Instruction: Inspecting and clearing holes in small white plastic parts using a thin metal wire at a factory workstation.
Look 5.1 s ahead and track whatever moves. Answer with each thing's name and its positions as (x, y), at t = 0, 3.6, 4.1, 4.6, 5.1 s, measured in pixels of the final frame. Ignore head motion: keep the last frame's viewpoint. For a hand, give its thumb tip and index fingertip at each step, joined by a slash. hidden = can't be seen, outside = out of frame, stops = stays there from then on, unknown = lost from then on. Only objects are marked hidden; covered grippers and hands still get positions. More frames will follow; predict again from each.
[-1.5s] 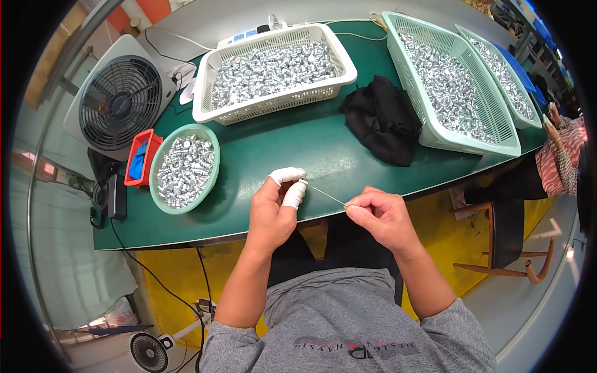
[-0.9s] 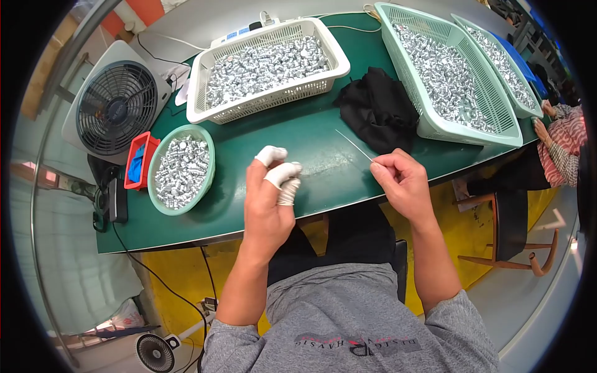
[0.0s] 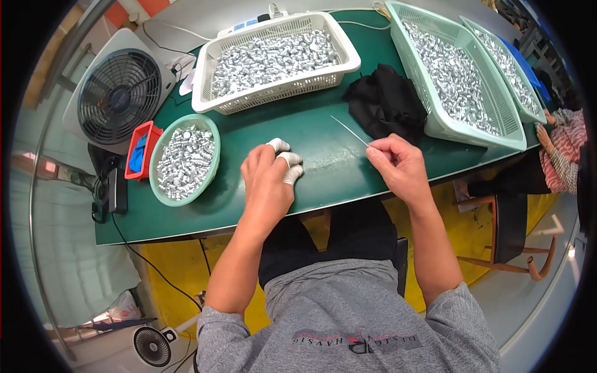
left hand: (291, 171)/(291, 159) (261, 171)/(263, 153) (266, 171)/(267, 153) (268, 168)/(270, 154) (249, 96)/(247, 84)

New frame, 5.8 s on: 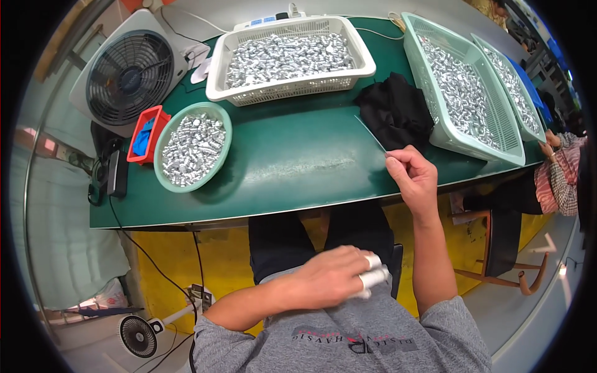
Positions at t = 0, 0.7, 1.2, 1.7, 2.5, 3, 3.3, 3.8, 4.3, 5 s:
thin metal wire: (371, 135) (383, 136) (379, 134) (380, 134) (344, 180) (333, 183) (327, 186) (334, 181) (354, 175) (357, 180)
small silvery-white part: hidden hidden hidden hidden (302, 157) (300, 165) (299, 165) (299, 168) (289, 169) (276, 170)
left hand: (361, 304)/(382, 272) (297, 209)/(295, 187) (214, 152)/(217, 147) (217, 151)/(221, 143) (289, 157)/(304, 146) (285, 162)/(302, 154) (286, 164)/(300, 156) (288, 163)/(303, 150) (312, 165)/(312, 144) (281, 178)/(271, 162)
right hand: (392, 164)/(389, 159) (398, 164)/(395, 160) (396, 161)/(394, 158) (397, 162)/(394, 159) (361, 203)/(360, 198) unknown

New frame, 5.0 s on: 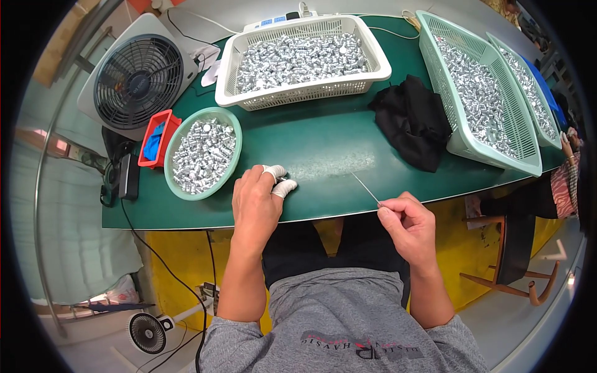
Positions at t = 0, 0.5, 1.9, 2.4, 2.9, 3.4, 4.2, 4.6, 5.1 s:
thin metal wire: (367, 188) (342, 197) (341, 200) (343, 202) (348, 203) (352, 199) (341, 202) stops
small silvery-white part: (284, 178) (311, 174) (317, 181) (319, 185) (327, 187) (335, 188) (312, 181) (314, 182) (321, 185)
left hand: (288, 186)/(278, 169) (308, 185)/(307, 166) (312, 190)/(310, 172) (313, 193)/(314, 176) (325, 192)/(327, 189) (325, 188)/(331, 182) (300, 173)/(314, 171) (303, 174)/(318, 174) (310, 179)/(323, 179)
right hand: (382, 214)/(381, 209) (366, 227)/(365, 220) (365, 227)/(364, 222) (366, 227)/(365, 223) (366, 217)/(366, 214) (368, 218)/(369, 213) (361, 224)/(361, 222) stops

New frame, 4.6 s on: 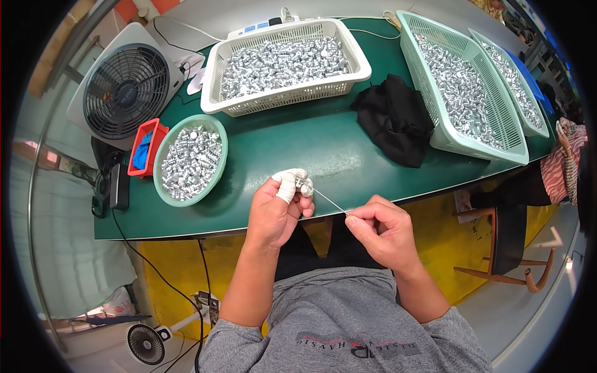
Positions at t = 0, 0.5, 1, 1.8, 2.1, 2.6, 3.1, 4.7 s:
thin metal wire: (330, 201) (332, 201) (337, 202) (338, 203) (327, 199) (323, 202) (328, 198) (358, 152)
small silvery-white part: (300, 184) (307, 186) (321, 192) (294, 178) (284, 173) (292, 176) (305, 181) hidden
left hand: (289, 177)/(303, 176) (295, 181)/(308, 180) (314, 189)/(319, 189) (289, 194)/(292, 182) (271, 177)/(282, 163) (278, 181)/(292, 167) (300, 189)/(301, 175) (295, 182)/(296, 170)
right hand: (351, 223)/(351, 221) (351, 222)/(351, 221) (357, 217)/(358, 212) (362, 228)/(360, 228) (352, 226)/(353, 222) (342, 223)/(343, 220) (352, 216)/(353, 215) (379, 176)/(380, 175)

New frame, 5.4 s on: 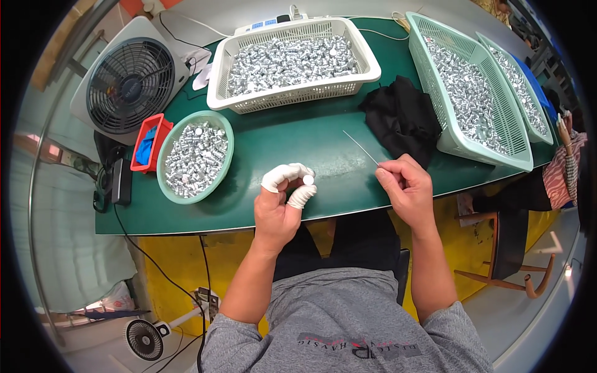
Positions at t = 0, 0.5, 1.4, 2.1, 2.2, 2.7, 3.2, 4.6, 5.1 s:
thin metal wire: (361, 147) (362, 148) (362, 152) (364, 144) (365, 142) (361, 145) hidden (334, 186) (335, 188)
small silvery-white part: hidden hidden hidden hidden hidden hidden (285, 170) (305, 168) (300, 166)
left hand: (314, 192)/(297, 171) (316, 196)/(295, 178) (281, 79)/(269, 57) (196, 163)/(186, 147) (203, 156)/(197, 142) (216, 147)/(214, 138) (280, 178)/(276, 164) (295, 174)/(305, 161) (307, 182)/(313, 177)

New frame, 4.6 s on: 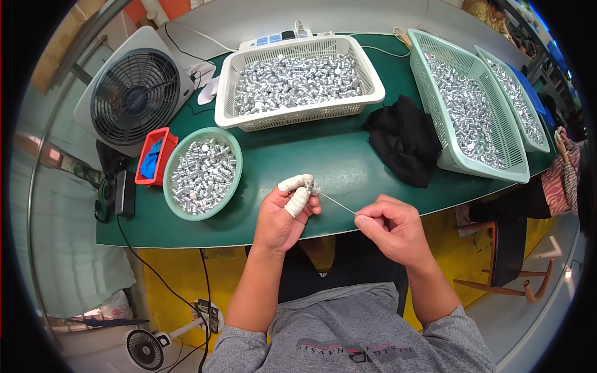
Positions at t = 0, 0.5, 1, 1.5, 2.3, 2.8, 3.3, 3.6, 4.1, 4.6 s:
thin metal wire: (339, 204) (340, 207) (335, 203) (331, 201) (328, 209) (339, 220) (344, 209) (328, 208) (335, 209) (339, 215)
small silvery-white part: (310, 186) (305, 185) (300, 183) (295, 181) (306, 197) (303, 191) (301, 186) (298, 185) (308, 191) (316, 203)
left hand: (301, 193)/(310, 180) (312, 201)/(318, 195) (307, 192)/(312, 187) (285, 179)/(300, 180) (292, 188)/(308, 192) (320, 206)/(325, 207) (287, 186)/(298, 176) (287, 189)/(300, 176) (296, 195)/(307, 183) (310, 207)/(315, 196)
right hand: (360, 223)/(359, 221) (359, 216)/(359, 213) (355, 215)/(355, 212) (351, 222)/(351, 221) (342, 224)/(342, 225) (358, 235)/(355, 234) (362, 233)/(362, 226) (349, 231)/(351, 224) (357, 225)/(359, 223) (362, 232)/(363, 234)

